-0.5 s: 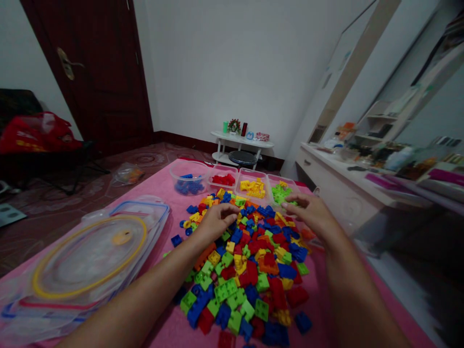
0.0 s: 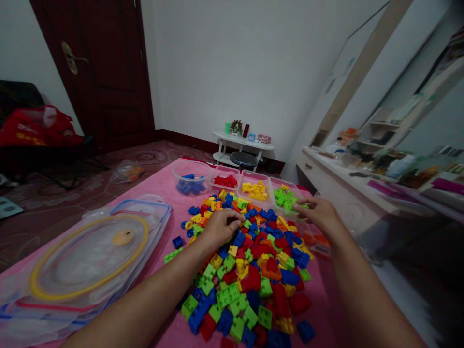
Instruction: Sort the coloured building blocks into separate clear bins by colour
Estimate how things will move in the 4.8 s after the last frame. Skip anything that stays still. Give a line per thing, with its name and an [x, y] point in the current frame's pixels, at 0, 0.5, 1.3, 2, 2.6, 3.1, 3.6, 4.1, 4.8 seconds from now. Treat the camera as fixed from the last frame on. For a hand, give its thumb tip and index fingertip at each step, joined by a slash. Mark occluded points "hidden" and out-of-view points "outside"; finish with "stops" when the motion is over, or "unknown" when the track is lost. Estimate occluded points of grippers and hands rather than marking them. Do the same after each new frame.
pile of mixed building blocks: [244, 269] [244, 269] [244, 269] [244, 269] [242, 255] [249, 251] stops
small green block: [302, 206] [284, 188] [279, 194] hidden hidden hidden hidden hidden hidden
left hand: [241, 222]/[245, 221] [240, 221]/[245, 222] [240, 221]/[246, 221] [240, 222]/[245, 222] [230, 210]/[237, 205] [226, 190]/[233, 188] [221, 197]/[230, 193] [238, 223]/[238, 207] [243, 233]/[235, 227]
right hand: [293, 204]/[296, 203] [287, 190]/[289, 185] [285, 192]/[280, 192] [256, 244]/[248, 232] [245, 257]/[237, 252] outside/[155, 327] [212, 235]/[210, 230] [273, 211]/[269, 209] [266, 224]/[262, 223]

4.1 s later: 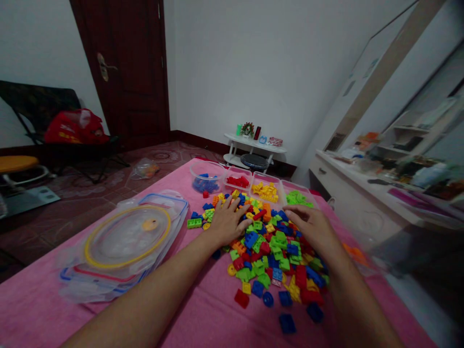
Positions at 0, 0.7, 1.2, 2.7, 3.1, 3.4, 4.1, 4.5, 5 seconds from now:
small red block: [206, 194] [206, 194] [206, 194] [206, 194] [206, 194] [206, 194] hidden hidden [230, 180]
left hand: [251, 221]/[251, 206] [256, 231]/[248, 225] [244, 221]/[245, 222] [246, 251]/[248, 242] [258, 213]/[249, 213] [236, 159]/[226, 156] [209, 194]/[223, 189] [210, 198]/[214, 205] [230, 180]/[230, 179]
right hand: [286, 212]/[282, 210] [278, 224]/[274, 223] [254, 243]/[250, 239] [262, 240]/[258, 239] [261, 241]/[258, 240] [260, 242]/[259, 243] stops

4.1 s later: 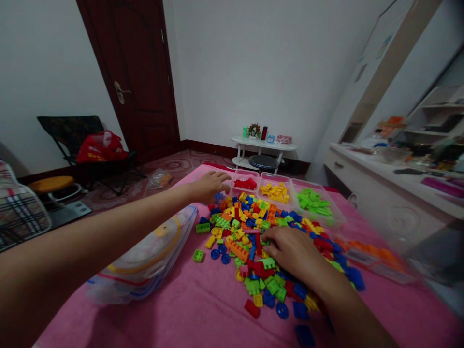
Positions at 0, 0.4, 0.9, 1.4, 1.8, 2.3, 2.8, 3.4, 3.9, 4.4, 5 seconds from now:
long red block: hidden hidden hidden hidden hidden hidden [260, 224] [274, 228] [252, 185] [253, 184] hidden
left hand: [215, 199]/[229, 192] [216, 202]/[221, 209] [235, 183]/[236, 183] [241, 214]/[241, 208] [240, 221]/[242, 214] [262, 187]/[265, 187] [259, 193]/[260, 207] [280, 206]/[280, 221] [249, 185]/[252, 181] [259, 177]/[257, 172] [240, 206]/[241, 205]
right hand: [268, 247]/[265, 245] [269, 247]/[268, 247] [268, 247]/[267, 248] [268, 248]/[268, 249] [266, 240]/[263, 242] [257, 245]/[253, 228] [264, 227]/[265, 228] [279, 217]/[274, 210] [287, 212]/[281, 207] [284, 214]/[280, 209] [264, 229]/[264, 217]

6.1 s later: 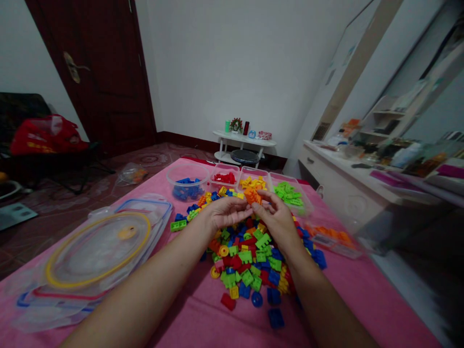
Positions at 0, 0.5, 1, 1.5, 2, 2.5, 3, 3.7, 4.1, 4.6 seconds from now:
orange block: [252, 196] [311, 195] hidden hidden hidden hidden hidden hidden hidden hidden
orange block: hidden hidden hidden hidden hidden hidden [231, 215] [236, 223] [237, 227] [300, 193]
left hand: [248, 204]/[249, 198] [253, 202]/[252, 197] [227, 201]/[228, 202] [223, 208]/[227, 206] [208, 213]/[213, 210] [221, 210]/[228, 204] [223, 211]/[227, 207] [224, 213]/[230, 206] [226, 197]/[224, 203] [234, 197]/[227, 205]
right hand: [253, 204]/[257, 192] [307, 201]/[310, 195] [291, 211]/[289, 208] [242, 233]/[226, 224] [245, 234]/[234, 240] [226, 229]/[223, 231] [232, 229]/[223, 228] [241, 229]/[236, 216] [247, 229]/[236, 222] [305, 198]/[304, 191]

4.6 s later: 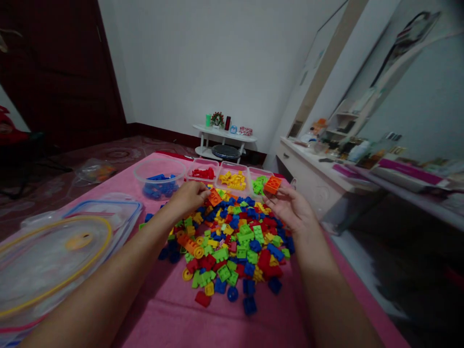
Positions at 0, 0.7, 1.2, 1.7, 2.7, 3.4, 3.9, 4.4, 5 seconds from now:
orange block: [273, 186] [283, 185] [302, 205] hidden hidden hidden hidden hidden hidden
orange block: [214, 198] [215, 198] [214, 198] [229, 202] [293, 215] hidden hidden hidden hidden
long orange block: [188, 244] [188, 244] [188, 244] [188, 244] [188, 244] [186, 247] [224, 209] [230, 210] [250, 205]
small flat orange block: hidden hidden hidden hidden hidden [201, 194] [222, 196] [234, 199] [233, 199]
left hand: [210, 193]/[203, 201] [212, 194]/[203, 202] [213, 195]/[205, 203] [228, 199]/[220, 207] [176, 211]/[177, 202] [200, 198]/[198, 194] [219, 199]/[217, 200] [231, 204]/[232, 203] [233, 199]/[229, 199]
right hand: [277, 190]/[277, 184] [289, 187]/[286, 185] [305, 197]/[304, 205] [266, 197]/[264, 192] [286, 198]/[288, 200] [181, 259]/[181, 246] [219, 203]/[225, 190] [227, 204]/[226, 192] [245, 203]/[240, 192]

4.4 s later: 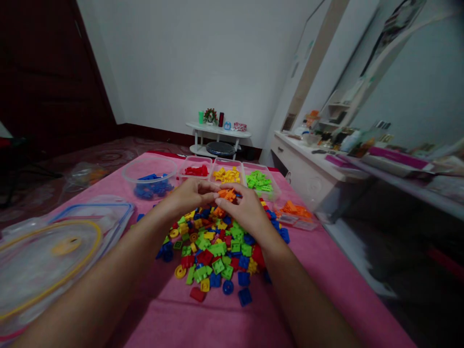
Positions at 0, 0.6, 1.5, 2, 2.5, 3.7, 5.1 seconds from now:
long orange block: [222, 205] [242, 200] [230, 213] [229, 202] [229, 199] [231, 199] [235, 192]
small flat orange block: [225, 194] [225, 194] [226, 201] [226, 192] [226, 187] [229, 188] [215, 178]
left hand: [223, 199]/[224, 199] [224, 194]/[221, 195] [226, 199]/[226, 205] [226, 190]/[228, 194] [224, 185]/[227, 187] [230, 191]/[232, 190] [216, 175]/[216, 180]
right hand: [218, 199]/[218, 188] [236, 198]/[232, 187] [223, 205]/[217, 197] [224, 194]/[226, 186] [229, 192]/[229, 184] [228, 190]/[226, 182] [236, 183]/[229, 171]

